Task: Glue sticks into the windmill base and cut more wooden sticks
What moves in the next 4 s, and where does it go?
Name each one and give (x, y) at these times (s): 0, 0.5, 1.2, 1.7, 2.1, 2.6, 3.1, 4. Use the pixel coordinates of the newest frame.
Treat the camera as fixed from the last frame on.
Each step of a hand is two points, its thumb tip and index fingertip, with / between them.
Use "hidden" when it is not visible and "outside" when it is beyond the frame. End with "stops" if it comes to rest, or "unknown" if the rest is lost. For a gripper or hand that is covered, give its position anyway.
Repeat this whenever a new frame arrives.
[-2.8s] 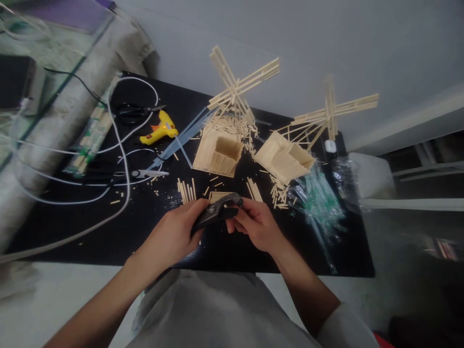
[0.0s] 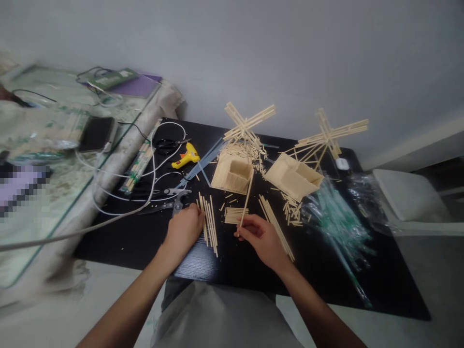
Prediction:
long wooden stick: (246, 201) (244, 200) (234, 206) (238, 227) (237, 230) (237, 227) (237, 232) (235, 228)
left hand: (202, 211)/(197, 216) (203, 211)/(201, 218) (230, 222)/(230, 226) (235, 233)/(239, 231) (234, 236)/(240, 230) (236, 231)/(239, 229) (237, 237)/(240, 233) (176, 223)/(165, 203)
right hand: (236, 229)/(238, 224) (234, 231)/(236, 226) (228, 234)/(227, 229) (232, 232)/(228, 230) (231, 233)/(227, 232) (230, 234)/(226, 234) (232, 234)/(227, 235) (227, 234)/(224, 232)

